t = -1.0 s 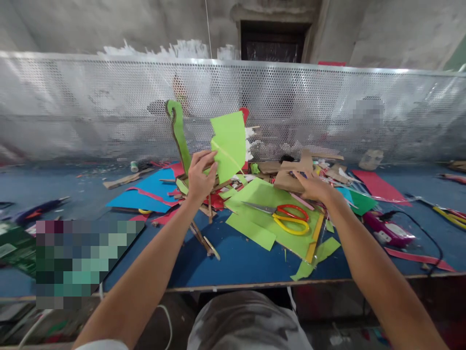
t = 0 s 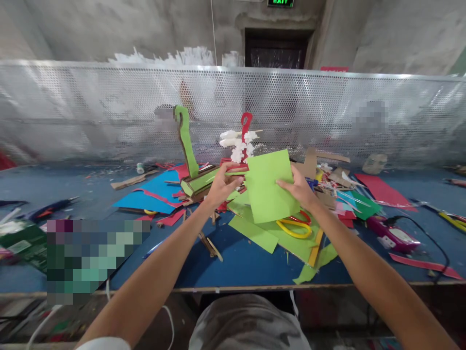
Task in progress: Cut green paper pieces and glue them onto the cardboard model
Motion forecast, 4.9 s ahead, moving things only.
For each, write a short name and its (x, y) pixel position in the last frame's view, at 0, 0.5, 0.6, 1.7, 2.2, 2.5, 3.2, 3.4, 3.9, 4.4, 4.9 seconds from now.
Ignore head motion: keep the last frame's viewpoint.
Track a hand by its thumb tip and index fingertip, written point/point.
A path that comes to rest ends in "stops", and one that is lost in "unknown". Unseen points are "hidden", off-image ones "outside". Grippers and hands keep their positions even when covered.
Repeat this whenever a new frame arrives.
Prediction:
notched light green paper sheet: (271, 186) (269, 186) (270, 187) (279, 177) (278, 176) (262, 177) (279, 157) (274, 161) (263, 165) (266, 165) (269, 165)
light green rectangular paper strip: (253, 232) (253, 232) (253, 232) (258, 238) (251, 209) (259, 195) (269, 176) (264, 179) (258, 181) (260, 182) (263, 181)
left hand: (244, 179)/(239, 168) (243, 176)/(241, 176) (241, 176)/(240, 176) (249, 238)/(254, 230) (257, 210)/(253, 205) (263, 193)/(259, 192) (261, 187)/(255, 181) (259, 186)/(258, 183) (251, 180)/(247, 173) (257, 190)/(253, 184) (259, 190)/(256, 187)
right hand: (275, 180)/(278, 164) (273, 182)/(276, 165) (274, 182)/(277, 166) (289, 173)/(295, 157) (288, 172)/(287, 164) (269, 184)/(267, 173) (288, 170)/(292, 169) (285, 171)/(287, 165) (277, 175)/(283, 173) stops

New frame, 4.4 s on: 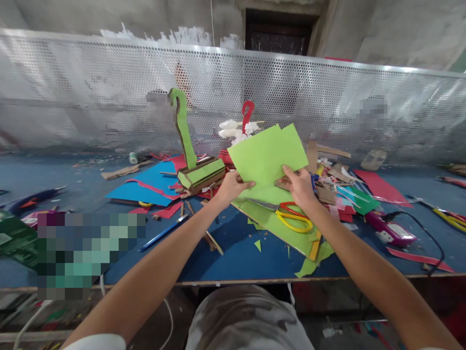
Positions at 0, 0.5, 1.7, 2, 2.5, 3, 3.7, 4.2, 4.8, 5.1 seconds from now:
notched light green paper sheet: (268, 157) (272, 158) (269, 155) (270, 154) (272, 156) (271, 156) (273, 154) (270, 155) (263, 209) (258, 211)
light green rectangular paper strip: (262, 175) (265, 174) (264, 171) (266, 170) (267, 171) (267, 171) (272, 167) (263, 168) hidden hidden
left hand: (259, 184)/(254, 177) (261, 184)/(257, 180) (263, 188)/(260, 183) (262, 186)/(258, 185) (262, 188)/(259, 186) (263, 185)/(254, 189) (265, 190)/(260, 190) (247, 177)/(245, 171) (253, 182)/(255, 164) (249, 187)/(250, 177)
right hand: (281, 165)/(286, 167) (282, 166)/(288, 164) (280, 168)/(284, 165) (280, 167)/(284, 167) (282, 167)/(285, 164) (282, 167)/(285, 164) (288, 164)/(290, 163) (290, 151)/(289, 149) (261, 186)/(256, 183) (257, 189)/(251, 187)

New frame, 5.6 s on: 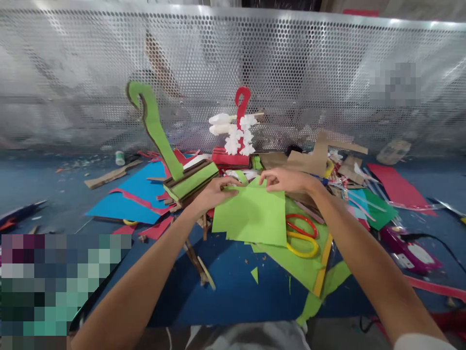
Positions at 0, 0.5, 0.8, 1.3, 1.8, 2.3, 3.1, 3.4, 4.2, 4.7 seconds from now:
right hand: (265, 192)/(259, 186) (269, 184)/(265, 187) (271, 184)/(266, 187) (272, 184)/(269, 187) (269, 187)/(266, 190) (269, 189)/(264, 189) (269, 188)/(265, 188) (270, 188)/(264, 187) (273, 180)/(267, 182) (272, 184)/(264, 183)

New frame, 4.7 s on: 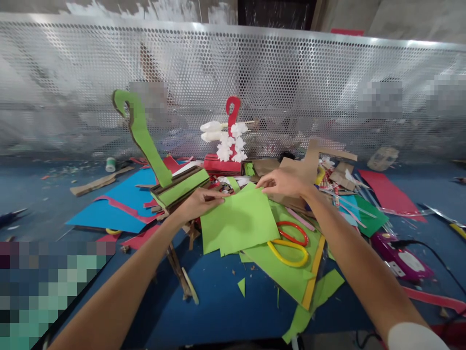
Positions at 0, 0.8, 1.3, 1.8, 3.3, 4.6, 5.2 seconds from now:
notched light green paper sheet: (240, 222) (239, 222) (239, 225) (237, 231) (229, 228) (243, 240) (245, 242)
scissors with red and yellow handles: (289, 243) (289, 243) (289, 243) (289, 243) (289, 243) (335, 251) (328, 252)
pink pen: (300, 219) (300, 219) (300, 219) (300, 219) (288, 200) (288, 197) (258, 196)
left hand: (226, 201)/(228, 196) (226, 201)/(229, 196) (226, 205)/(227, 200) (230, 205)/(234, 199) (225, 205)/(230, 197) (241, 214)/(246, 211) (241, 214)/(245, 211)
right hand: (262, 192)/(256, 190) (261, 191)/(254, 190) (261, 195)/(254, 193) (256, 196)/(250, 195) (286, 210)/(282, 204) (284, 215)/(280, 201) (254, 210)/(253, 204)

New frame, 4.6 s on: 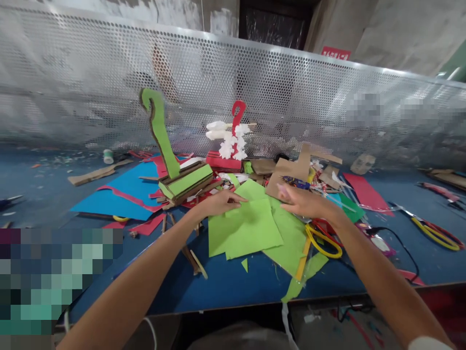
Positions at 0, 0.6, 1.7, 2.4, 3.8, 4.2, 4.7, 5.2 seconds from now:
scissors with red and yellow handles: (322, 236) (304, 223) stops
pink pen: (284, 192) (258, 190) (261, 190) (259, 192) (237, 186) (240, 196) stops
left hand: (242, 206)/(245, 204) (241, 206)/(245, 204) (233, 210)/(241, 207) (270, 226)/(260, 212) (272, 226)/(262, 211) (270, 227)/(265, 211) stops
right hand: (281, 206)/(277, 195) (253, 203)/(252, 198) (258, 202)/(256, 198) (259, 202)/(253, 198) (231, 194)/(232, 200) (236, 203)/(233, 206) stops

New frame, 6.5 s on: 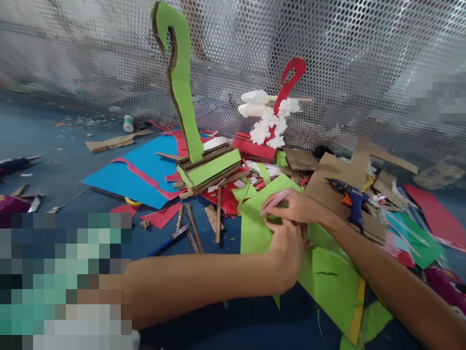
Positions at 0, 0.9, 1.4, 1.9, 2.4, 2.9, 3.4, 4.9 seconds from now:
notched light green paper sheet: (267, 238) (267, 238) (275, 241) (284, 244) stops
pink pen: (275, 202) (275, 205) (315, 169) (288, 216) (281, 218) (283, 218) (289, 218) (294, 213)
right hand: (267, 210)/(263, 213) (267, 214)/(262, 218) (299, 179)/(292, 177) (280, 224)/(272, 222) (272, 226)/(263, 223) (275, 226)/(266, 224) (282, 224)/(274, 224) (287, 220)/(279, 223)

